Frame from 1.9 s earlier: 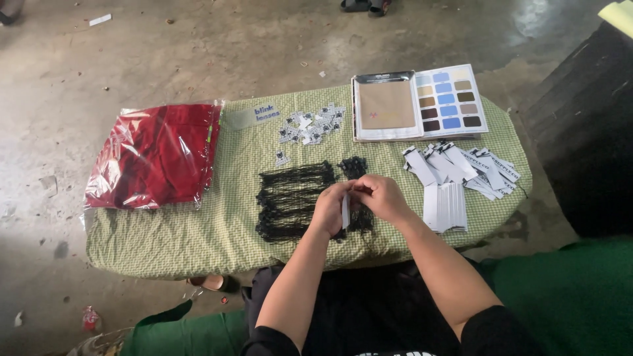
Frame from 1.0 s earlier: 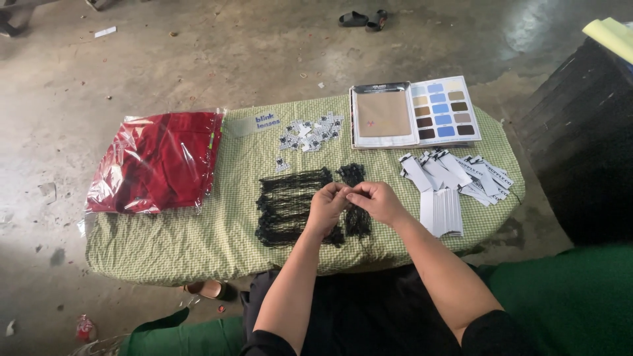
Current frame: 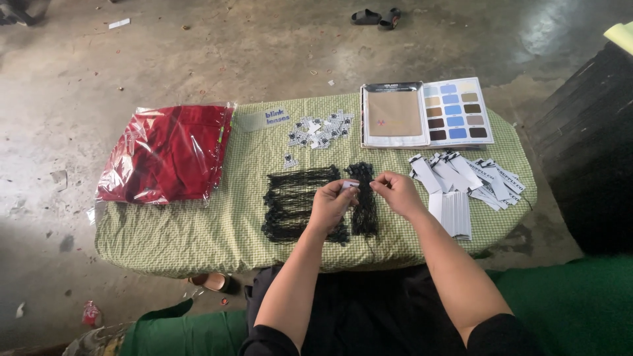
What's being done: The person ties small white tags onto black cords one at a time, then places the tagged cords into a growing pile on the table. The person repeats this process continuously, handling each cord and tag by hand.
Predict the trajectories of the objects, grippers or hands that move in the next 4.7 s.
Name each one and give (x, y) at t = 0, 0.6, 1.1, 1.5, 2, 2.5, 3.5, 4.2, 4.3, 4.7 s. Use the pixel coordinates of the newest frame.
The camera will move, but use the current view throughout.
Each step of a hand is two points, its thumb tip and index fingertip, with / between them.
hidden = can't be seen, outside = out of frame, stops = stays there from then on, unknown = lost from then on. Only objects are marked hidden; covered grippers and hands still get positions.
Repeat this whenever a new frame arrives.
white paper hang tag: (350, 188) (341, 196) (350, 201) (348, 203) (350, 200) (355, 191) (357, 209) (349, 205) (348, 205) (354, 204)
left hand: (353, 188)/(356, 183) (341, 182)/(346, 180) (353, 188)/(358, 192) (350, 185)/(356, 190) (351, 184)/(351, 183) (354, 188)/(362, 190) (355, 187)/(357, 180) (346, 182)/(354, 181) stops
right hand: (372, 183)/(374, 189) (395, 184)/(397, 188) (359, 191)/(353, 181) (355, 192)/(353, 190) (358, 190)/(356, 192) (355, 190)/(356, 191) (358, 189)/(355, 189) (360, 185)/(358, 185) (361, 187)/(358, 188) (356, 189)/(355, 190)

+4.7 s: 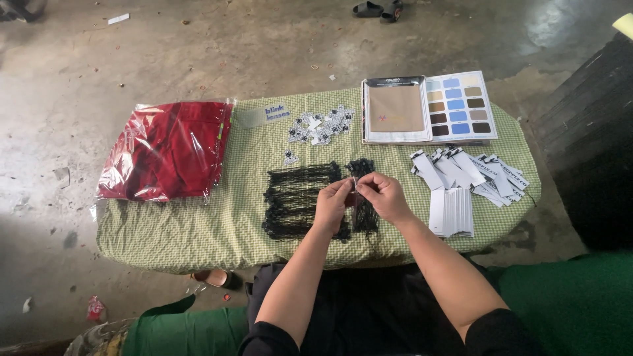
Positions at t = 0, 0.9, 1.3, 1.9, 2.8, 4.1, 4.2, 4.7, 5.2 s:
white paper hang tag: (355, 200) (352, 198) (352, 190) (351, 200) (356, 197) (355, 202) (359, 195) (367, 205) (358, 206)
left hand: (348, 181)/(354, 180) (348, 180)/(357, 184) (349, 182)/(351, 181) (345, 181)/(355, 185) (357, 186)/(367, 188) (355, 186)/(365, 187) (356, 188)/(362, 183) (355, 194)/(364, 192) (351, 187)/(360, 195)

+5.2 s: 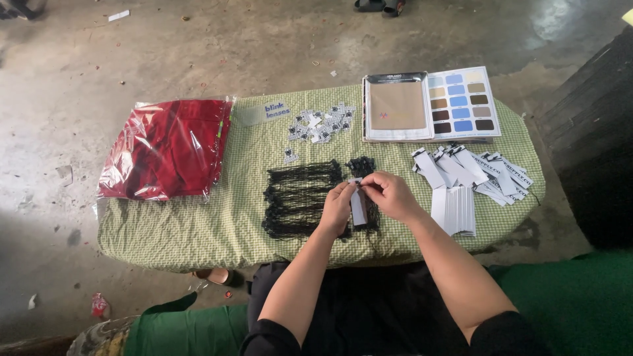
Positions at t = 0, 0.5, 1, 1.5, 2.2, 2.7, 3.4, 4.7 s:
white paper hang tag: (358, 204) (355, 204) (361, 195) (353, 207) (355, 206) (360, 210) (445, 162) (445, 162)
black tag cord: (358, 182) (360, 182) (364, 186) (360, 182) (357, 182) (363, 182) (462, 152) hidden
left hand: (352, 185)/(361, 193) (354, 184)/(363, 191) (361, 193)/(362, 188) (353, 183)/(362, 182) (352, 182)/(353, 179) (359, 185)/(358, 184) (339, 190)/(329, 173) (321, 174)/(329, 170)
right hand: (364, 186)/(361, 184) (368, 185)/(368, 180) (368, 186)/(368, 186) (362, 185)/(360, 178) (359, 184)/(359, 185) (366, 183)/(363, 183) (480, 157)/(483, 149) (372, 193)/(371, 194)

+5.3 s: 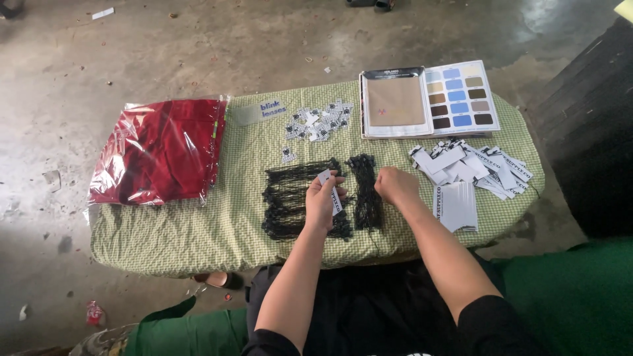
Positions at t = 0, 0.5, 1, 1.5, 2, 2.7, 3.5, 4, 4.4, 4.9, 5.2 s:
white paper hang tag: (330, 192) (335, 193) (347, 196) (341, 188) (344, 188) (352, 196) stops
black tag cord: (376, 188) (394, 174) (362, 184) (379, 183) (357, 187) (356, 183) (353, 185) (356, 191) (365, 191) (378, 177) (388, 171)
left hand: (331, 178)/(336, 172) (336, 179)/(342, 175) (362, 192)/(357, 187) (352, 191)/(349, 186) (356, 191)/(349, 181) (357, 187)/(361, 187) (360, 191)/(363, 196) (355, 205)/(361, 206) (363, 201)/(370, 199) (363, 199)/(369, 203) (359, 200)/(365, 200)
right hand: (382, 180)/(385, 188) (398, 163)/(398, 166) (370, 174)/(372, 169) (402, 168)/(399, 165) (363, 204)/(355, 183) (358, 181)/(357, 182) (355, 185)/(356, 185) (363, 199)/(353, 192) (367, 193)/(366, 194) (386, 168)/(386, 168) (411, 162)/(411, 160)

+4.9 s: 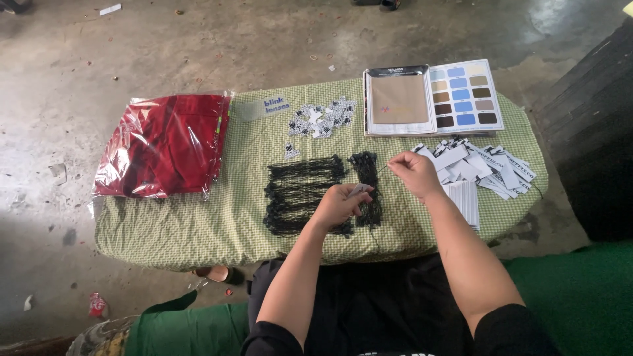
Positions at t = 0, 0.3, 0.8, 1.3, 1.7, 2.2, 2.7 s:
black tag cord: (380, 173) (390, 168) (374, 188) (360, 186) (363, 182) (363, 180) (363, 174)
left hand: (364, 195)/(370, 199) (360, 196)/(366, 196) (354, 185)/(360, 187) (359, 187)/(362, 201) (358, 183)/(364, 192) (356, 183)/(363, 187) (355, 181)/(353, 174)
right hand: (388, 165)/(387, 165) (413, 159)/(413, 158) (403, 176)/(400, 170) (361, 198)/(357, 183) (366, 183)/(363, 182) (367, 181)/(366, 184) (369, 180)/(369, 182)

